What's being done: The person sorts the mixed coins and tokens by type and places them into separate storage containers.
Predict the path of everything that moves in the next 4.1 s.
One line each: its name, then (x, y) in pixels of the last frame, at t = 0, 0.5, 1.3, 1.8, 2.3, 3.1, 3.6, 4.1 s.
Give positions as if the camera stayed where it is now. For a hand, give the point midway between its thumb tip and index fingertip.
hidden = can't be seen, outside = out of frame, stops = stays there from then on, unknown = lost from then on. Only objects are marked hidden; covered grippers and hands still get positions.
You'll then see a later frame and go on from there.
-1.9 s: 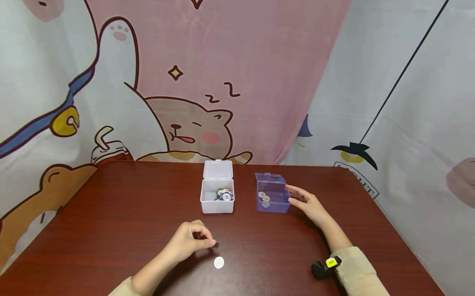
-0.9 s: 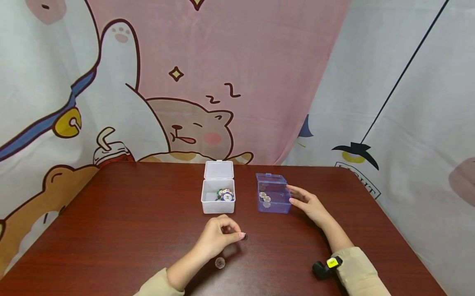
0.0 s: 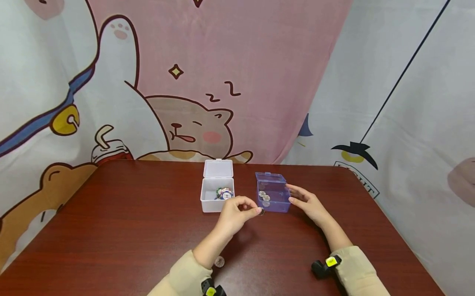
silver coin: (261, 210) (267, 199) (269, 189) (270, 186) (270, 186) (271, 194) stops
left hand: (264, 211) (270, 199) (273, 188) (275, 186) (276, 185) (275, 183) (275, 181) (272, 183)

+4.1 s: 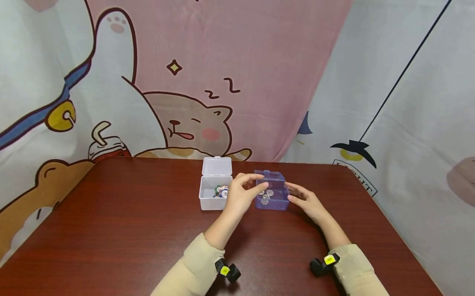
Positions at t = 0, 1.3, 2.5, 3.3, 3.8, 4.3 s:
left hand: (271, 181) (257, 223) (233, 253) (226, 263) (225, 264) (224, 267)

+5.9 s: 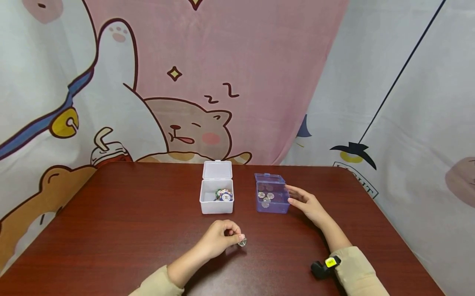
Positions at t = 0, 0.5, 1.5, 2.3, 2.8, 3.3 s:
silver coin: (243, 242) (256, 230) (269, 198) (269, 192) (268, 190) hidden
left hand: (248, 240) (261, 227) (271, 199) (272, 192) (272, 190) unknown

